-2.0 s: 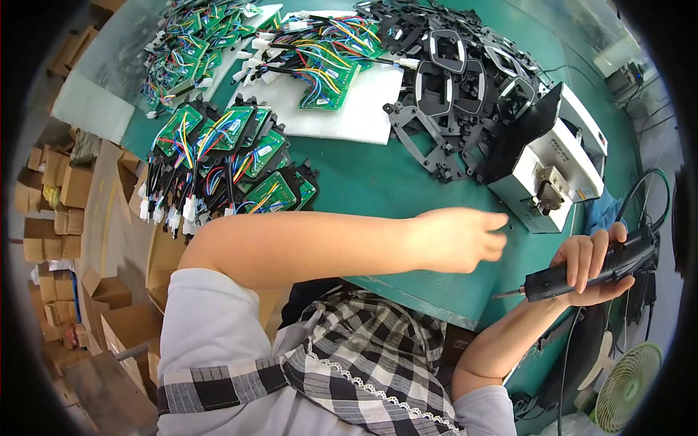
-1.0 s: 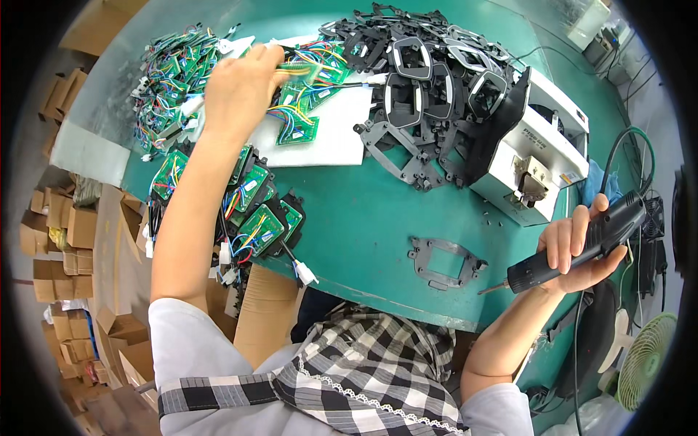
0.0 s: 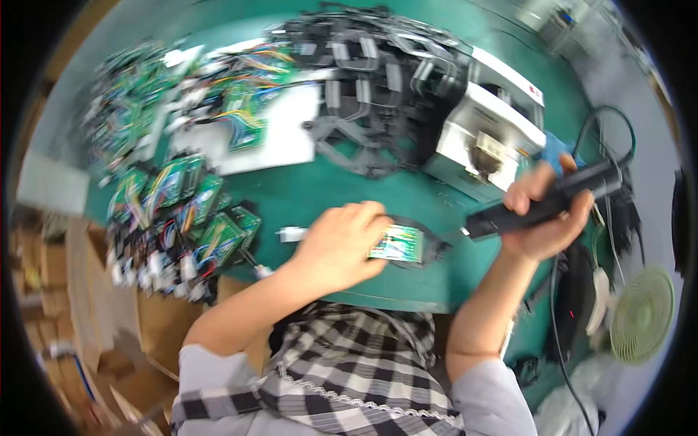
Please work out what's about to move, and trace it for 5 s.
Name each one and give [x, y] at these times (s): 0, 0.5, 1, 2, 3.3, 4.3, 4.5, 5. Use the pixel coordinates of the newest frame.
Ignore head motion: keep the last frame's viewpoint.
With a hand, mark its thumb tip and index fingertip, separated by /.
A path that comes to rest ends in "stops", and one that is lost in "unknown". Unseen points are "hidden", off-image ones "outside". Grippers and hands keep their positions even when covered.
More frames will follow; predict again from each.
black electric screwdriver: [543, 203] [583, 152] [562, 197] [545, 197] [533, 190] [540, 200] [531, 202] [555, 206]
black plastic bracket: [412, 246] [417, 239] [421, 239] [421, 240] [418, 240] [416, 233] stops
green circuit board with wires: [395, 243] [399, 245] [400, 237] [414, 240] [413, 240] [412, 231] stops
left hand: [380, 260]/[385, 228] [383, 269]/[389, 231] [382, 263]/[388, 228] [395, 262]/[402, 230] [392, 260]/[399, 226] [391, 258]/[393, 218] [391, 256]/[394, 217] [389, 253]/[390, 223]
right hand: [595, 198]/[566, 150] [586, 124]/[581, 108] [589, 187]/[567, 150] [541, 195]/[537, 155] [525, 192]/[513, 150] [541, 207]/[527, 158] [525, 210]/[515, 165] [584, 210]/[563, 156]

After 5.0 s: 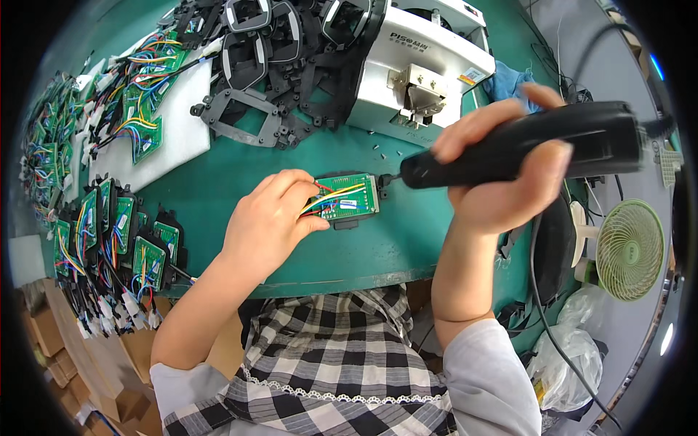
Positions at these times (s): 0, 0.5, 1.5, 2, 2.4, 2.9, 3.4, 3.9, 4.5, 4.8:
black electric screwdriver: [521, 147] [541, 79] [320, 76] [557, 71] [544, 74] [582, 120] [551, 77] [537, 96] [380, 137] [372, 160]
black plastic bracket: [349, 199] [352, 201] [350, 215] [352, 204] [352, 204] [354, 204] [354, 204] [353, 203] [348, 219] [349, 219]
left hand: [323, 228]/[315, 194] [322, 228]/[317, 197] [322, 224]/[319, 196] [316, 214]/[319, 194] [316, 210]/[319, 194] [393, 135]/[386, 117] [342, 179]/[337, 163] [318, 208]/[321, 194] [323, 201]/[322, 189] [320, 201]/[319, 190]
right hand: [570, 155]/[522, 79] [581, 53]/[538, 16] [246, 158]/[268, 63] [605, 42]/[555, 8] [562, 31]/[535, 12] [671, 162]/[620, 59] [579, 45]/[535, 17] [572, 51]/[542, 24] [309, 194]/[343, 85] [304, 223]/[335, 96]

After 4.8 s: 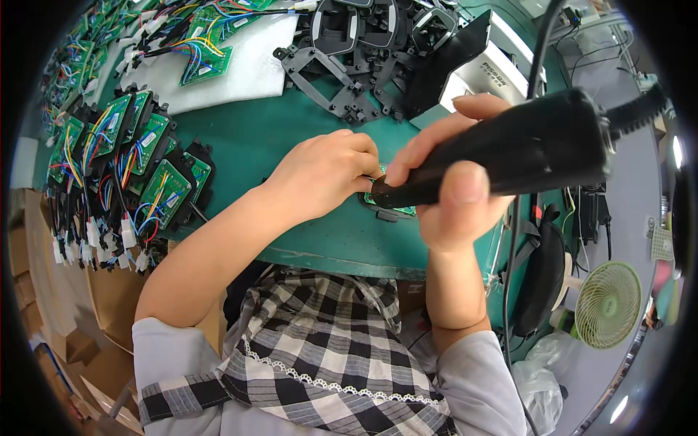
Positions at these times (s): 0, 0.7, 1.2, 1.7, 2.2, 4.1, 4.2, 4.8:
black electric screwdriver: [493, 153] [487, 178] [534, 166] [523, 167] [517, 166] [548, 176] [556, 177] [594, 149]
black plastic bracket: [387, 208] [383, 210] [411, 203] [113, 133] hidden hidden hidden hidden
green circuit board with wires: [387, 197] [375, 195] [401, 197] [108, 132] [78, 132] stops
green circuit board with wires: [206, 63] [206, 63] [206, 63] [206, 63] hidden [377, 181] [377, 180] [373, 175]
left hand: [365, 183]/[367, 173] [368, 182]/[369, 173] [384, 215]/[402, 171] [109, 150]/[87, 129] [225, 105]/[234, 63] [355, 200]/[371, 160] [353, 201]/[368, 161] [346, 200]/[358, 158]
right hand: [457, 178]/[453, 94] [457, 208]/[444, 95] [596, 168]/[562, 121] [577, 163]/[550, 127] [569, 161]/[542, 127] [596, 187]/[574, 146] [603, 190]/[581, 146] [615, 137]/[589, 95]

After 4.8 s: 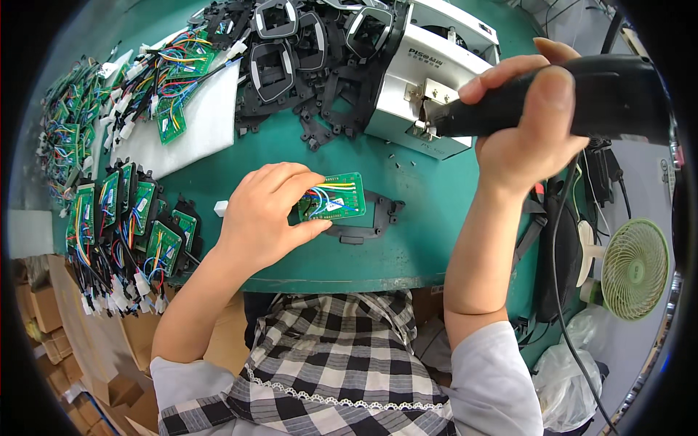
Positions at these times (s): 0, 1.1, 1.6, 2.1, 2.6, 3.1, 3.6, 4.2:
black electric screwdriver: [551, 101] [484, 143] [568, 118] [528, 125] [485, 172] [555, 137] [527, 104] [395, 88]
green circuit board with wires: [332, 197] [354, 215] [356, 208] [356, 205] [356, 206] [360, 208] stops
left hand: [317, 225]/[316, 184] [340, 237]/[347, 197] [342, 235]/[346, 189] [343, 235]/[339, 194] [341, 234]/[341, 192] [335, 232]/[338, 195] [336, 231]/[337, 201] [338, 230]/[339, 202]
right hand: [564, 75]/[531, 38] [467, 151]/[448, 99] [615, 106]/[578, 62] [561, 108]/[523, 62] [470, 194]/[458, 123] [604, 128]/[558, 72] [574, 79]/[522, 38] [340, 116]/[347, 69]

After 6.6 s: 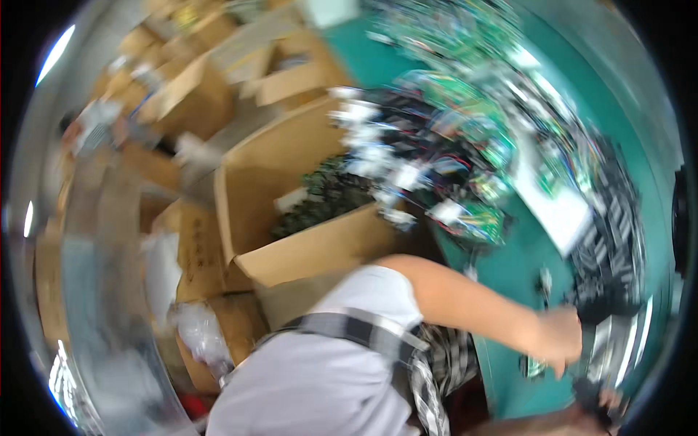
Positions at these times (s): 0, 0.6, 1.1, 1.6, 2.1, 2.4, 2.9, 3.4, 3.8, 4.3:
black electric screwdriver: hidden [600, 382] [600, 365] [591, 395] [591, 392] [598, 379] [599, 368] [590, 387] [587, 400] [586, 401]
black plastic bracket: [533, 366] [530, 354] [525, 355] [526, 355] [527, 355] [527, 356] [523, 355] [539, 315] [552, 270] [512, 201]
green circuit board with wires: [533, 365] [533, 350] [529, 352] [540, 352] [539, 354] [535, 350] [531, 349] [535, 356] [551, 268] [517, 204]
left hand: [553, 376]/[552, 355] [534, 338]/[543, 338] [538, 331]/[542, 334] [530, 360]/[532, 346] [525, 362]/[533, 348] [515, 352]/[551, 339] [519, 346]/[546, 334] [517, 360]/[554, 342] [525, 286]/[547, 253] [515, 212]/[530, 183]

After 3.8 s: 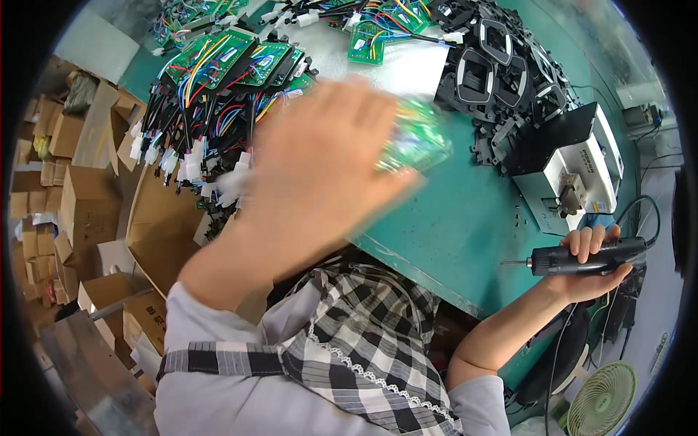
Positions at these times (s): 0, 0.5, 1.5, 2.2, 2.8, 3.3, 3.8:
black electric screwdriver: [587, 256] [587, 256] [586, 261] [587, 263] [583, 256] [583, 255] [646, 249]
black plastic bracket: [420, 140] [304, 101] hidden [290, 111] stops
green circuit board with wires: [412, 138] [300, 100] [286, 105] stops
black plastic bracket: hidden hidden [424, 119] [468, 228] stops
green circuit board with wires: [366, 44] [366, 44] [366, 44] [366, 44] [392, 37] [491, 173] [470, 196]
silver-rimmed black plastic frame: [476, 77] [476, 77] [461, 101] [442, 93] stops
left hand: [396, 180]/[392, 125] [316, 109]/[308, 66] [435, 101]/[454, 105] [481, 210]/[486, 203] [391, 67]/[419, 36] [465, 192]/[494, 145] [448, 212]/[467, 179]
right hand: [626, 267]/[616, 220] [622, 267]/[614, 225] [620, 272]/[617, 231] [620, 275]/[619, 233] [618, 267]/[613, 227] [618, 265]/[611, 226] [667, 251]/[659, 221]

